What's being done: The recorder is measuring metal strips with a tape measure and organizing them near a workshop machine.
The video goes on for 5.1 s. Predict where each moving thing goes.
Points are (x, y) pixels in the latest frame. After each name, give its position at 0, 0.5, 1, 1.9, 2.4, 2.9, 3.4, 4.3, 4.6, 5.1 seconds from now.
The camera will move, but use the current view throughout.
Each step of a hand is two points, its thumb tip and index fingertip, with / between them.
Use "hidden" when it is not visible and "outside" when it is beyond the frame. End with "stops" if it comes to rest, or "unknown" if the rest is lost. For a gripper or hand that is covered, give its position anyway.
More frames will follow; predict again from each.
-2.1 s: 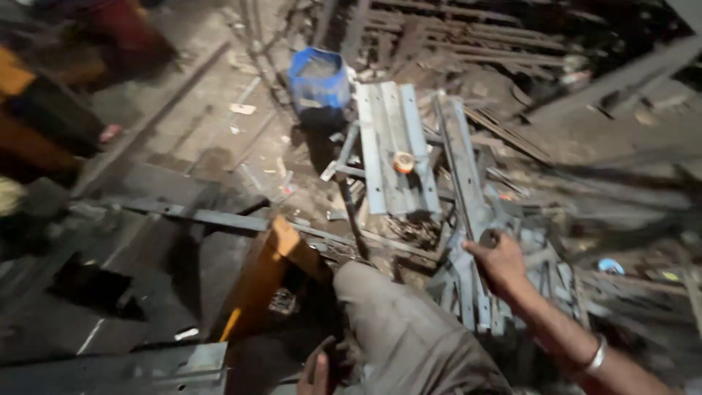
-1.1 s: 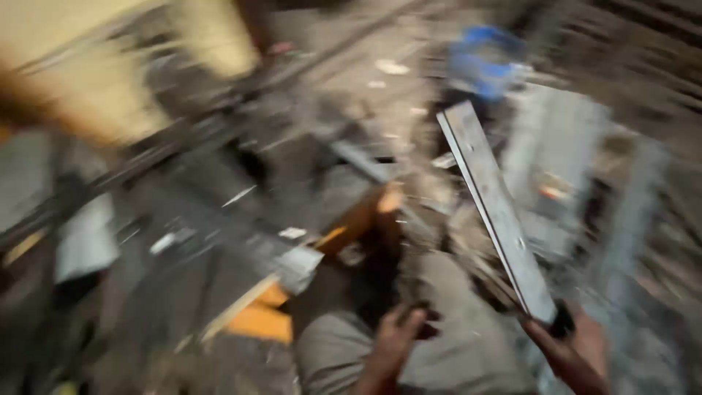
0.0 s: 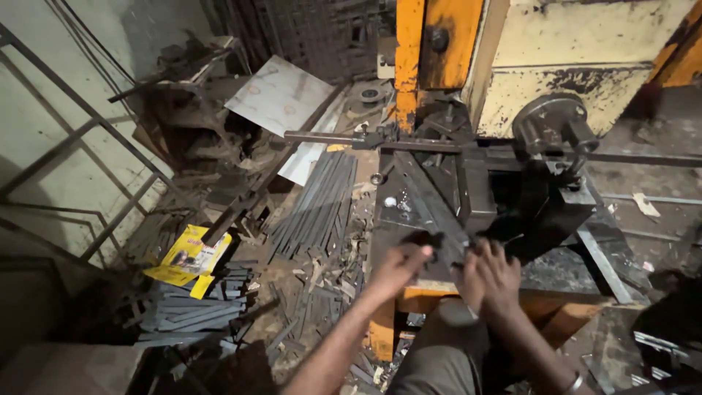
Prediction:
punched steel strip: (435, 208) (444, 208) (438, 221) (433, 221) (432, 238) (428, 244) (429, 236) (431, 241) stops
left hand: (430, 249)/(428, 263) (361, 189)/(364, 198) (391, 215)/(386, 213) (406, 239)/(400, 237) (440, 201)/(434, 196) (427, 191)/(424, 193) (447, 182)/(439, 176) (356, 117)/(353, 122) (361, 121)/(358, 128) (364, 124)/(356, 128)
right hand: (457, 269)/(471, 253) (464, 276)/(478, 251) (450, 279)/(475, 249) (450, 306)/(454, 269) (444, 305)/(448, 266) (441, 295)/(442, 266) (442, 306)/(447, 258) (435, 208)/(449, 182) (427, 213)/(439, 192) (426, 216)/(444, 201)

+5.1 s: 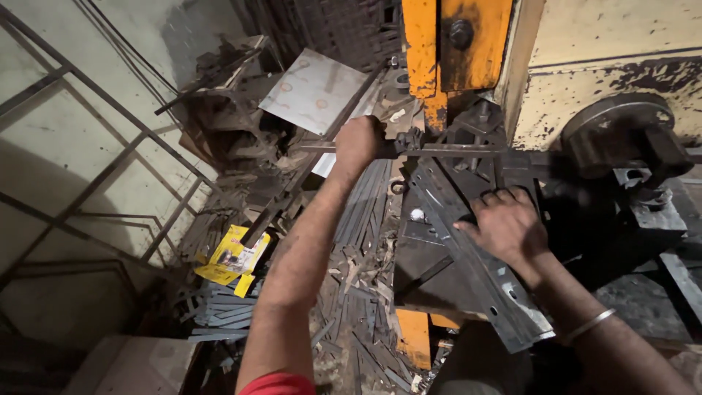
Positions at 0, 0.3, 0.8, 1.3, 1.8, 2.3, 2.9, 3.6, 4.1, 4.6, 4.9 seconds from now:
left hand: (387, 125)/(379, 130) (382, 127)/(376, 130) (380, 127)/(376, 133) (386, 122)/(384, 127) (382, 125)/(373, 131) (394, 132)/(375, 131) (374, 151)/(368, 142) (389, 160)/(368, 151) (390, 122)/(372, 113) (358, 112)/(327, 125) (371, 142)/(360, 151)
right hand: (459, 225)/(481, 206) (458, 226)/(482, 210) (462, 227)/(484, 211) (467, 230)/(485, 217) (465, 230)/(481, 211) (466, 230)/(483, 216) (465, 233)/(482, 217) (460, 247)/(480, 225) (456, 227)/(481, 217) (456, 234)/(480, 225) (458, 236)/(479, 224)

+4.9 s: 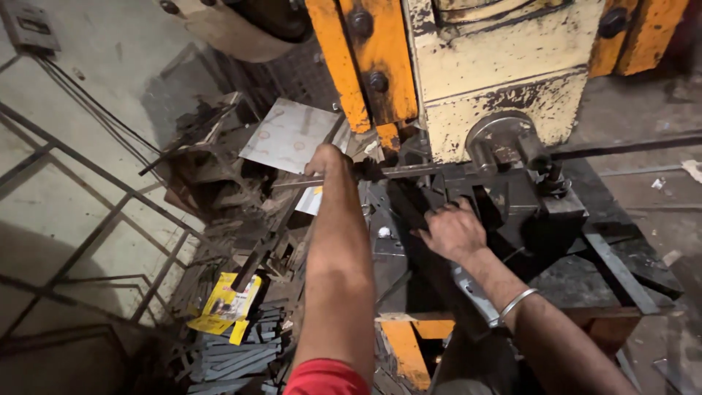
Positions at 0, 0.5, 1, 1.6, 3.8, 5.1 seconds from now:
left hand: (342, 166)/(334, 174) (319, 146)/(321, 149) (335, 151)/(330, 157) (333, 149)/(338, 152) outside (422, 343)/(433, 351)
right hand: (416, 235)/(434, 223) (417, 235)/(432, 224) (415, 240)/(433, 226) (415, 234)/(437, 224) outside outside/(602, 365)

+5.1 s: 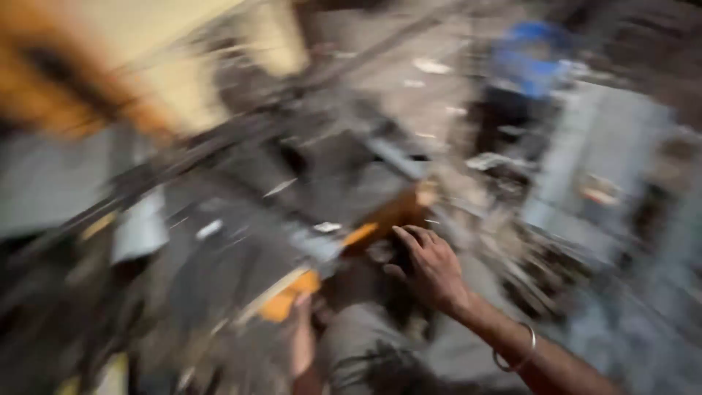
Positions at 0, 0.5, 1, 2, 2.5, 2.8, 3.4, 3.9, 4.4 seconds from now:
orange tape measure: (598, 192) (598, 192) (606, 269) (658, 382) (634, 359) (631, 367) (613, 312) (569, 299) (592, 282)
punched steel strip: hidden (556, 174) (556, 174) (547, 175) (537, 183) (550, 199) (493, 233) (447, 247) (365, 270)
left hand: (298, 299)/(312, 297) (371, 295)/(377, 299) (486, 298)/(490, 305) (554, 215)/(538, 206) (542, 220)/(530, 221) (553, 226)/(548, 227) (489, 252)/(535, 253) (450, 245)/(488, 244) (282, 289)/(327, 256)
right hand: (392, 268)/(403, 225) (562, 217)/(600, 201) (579, 267)/(577, 259) (629, 374)/(614, 373) (615, 352)/(601, 351) (621, 359)/(607, 356) (593, 305)/(598, 303) (549, 295)/(554, 284) (556, 292)/(565, 284)

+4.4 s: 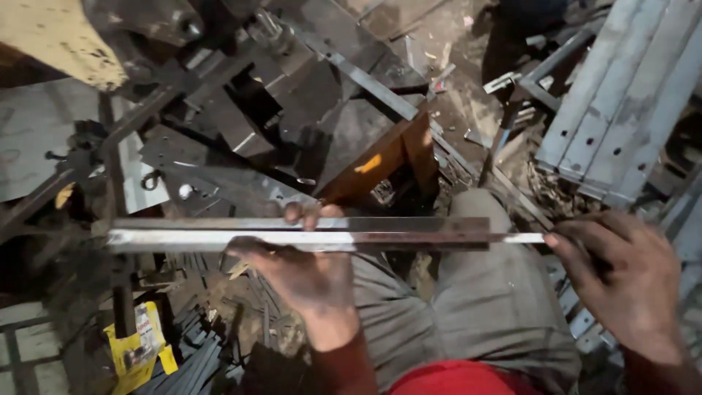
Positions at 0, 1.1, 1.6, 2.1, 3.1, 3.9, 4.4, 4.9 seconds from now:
orange tape measure: (581, 247) (558, 254) (553, 254) (542, 256) (511, 264) (520, 245) hidden hidden
punched steel strip: (302, 234) (305, 254) (302, 259) (290, 264) (297, 261) (290, 273) (216, 370) (251, 320)
left hand: (227, 250)/(272, 213) (209, 271)/(254, 240) (203, 274)/(248, 246) (191, 282)/(244, 249) (207, 276)/(258, 249) (226, 272)/(272, 241) (239, 258)/(290, 239) (262, 243)/(305, 216)
right hand: (550, 240)/(563, 231) (529, 248)/(537, 235) (523, 246)/(533, 235) (510, 249)/(524, 238) (480, 268)/(494, 253) (498, 250)/(510, 242) unknown

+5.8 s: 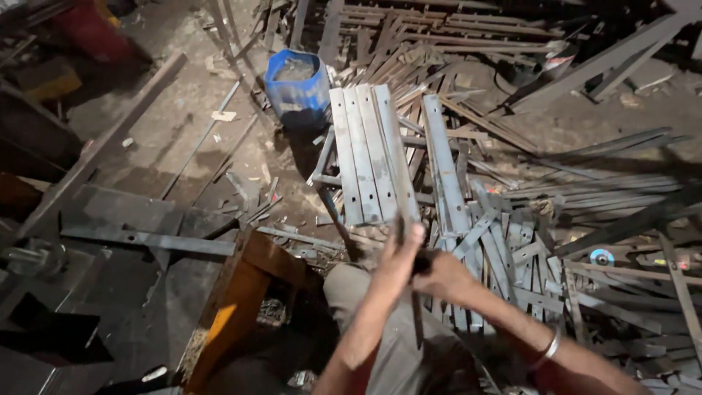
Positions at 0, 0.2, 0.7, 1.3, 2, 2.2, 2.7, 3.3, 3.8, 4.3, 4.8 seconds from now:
orange tape measure: (426, 263) (463, 196) (450, 184) (392, 196) (441, 297) (418, 278) (283, 341) (288, 305) (381, 234) (302, 305) (355, 303)
punched steel strip: (403, 197) (448, 172) (431, 168) (414, 167) (414, 167) (414, 167) hidden hidden hidden hidden hidden
punched steel strip: (391, 162) (391, 162) (391, 162) (385, 149) (349, 273) (298, 314) (213, 346) (199, 359) (157, 365) (214, 318) outside
left hand: (407, 230)/(392, 216) (389, 245)/(381, 231) (327, 295)/(332, 278) (308, 313)/(325, 304) (313, 282)/(325, 276) (281, 294)/(296, 286) (287, 337)/(283, 324) (253, 341)/(264, 341) (214, 354)/(232, 335) (261, 329)/(269, 303) outside
right hand: (412, 279)/(413, 264) (445, 206)/(456, 214) (435, 181)/(452, 179) (374, 193)/(392, 188) (409, 302)/(394, 284) (392, 281)/(382, 256) (291, 380)/(218, 320) (292, 329)/(262, 294) (371, 228)/(371, 223) (286, 314)/(284, 304) (348, 316)/(347, 302)

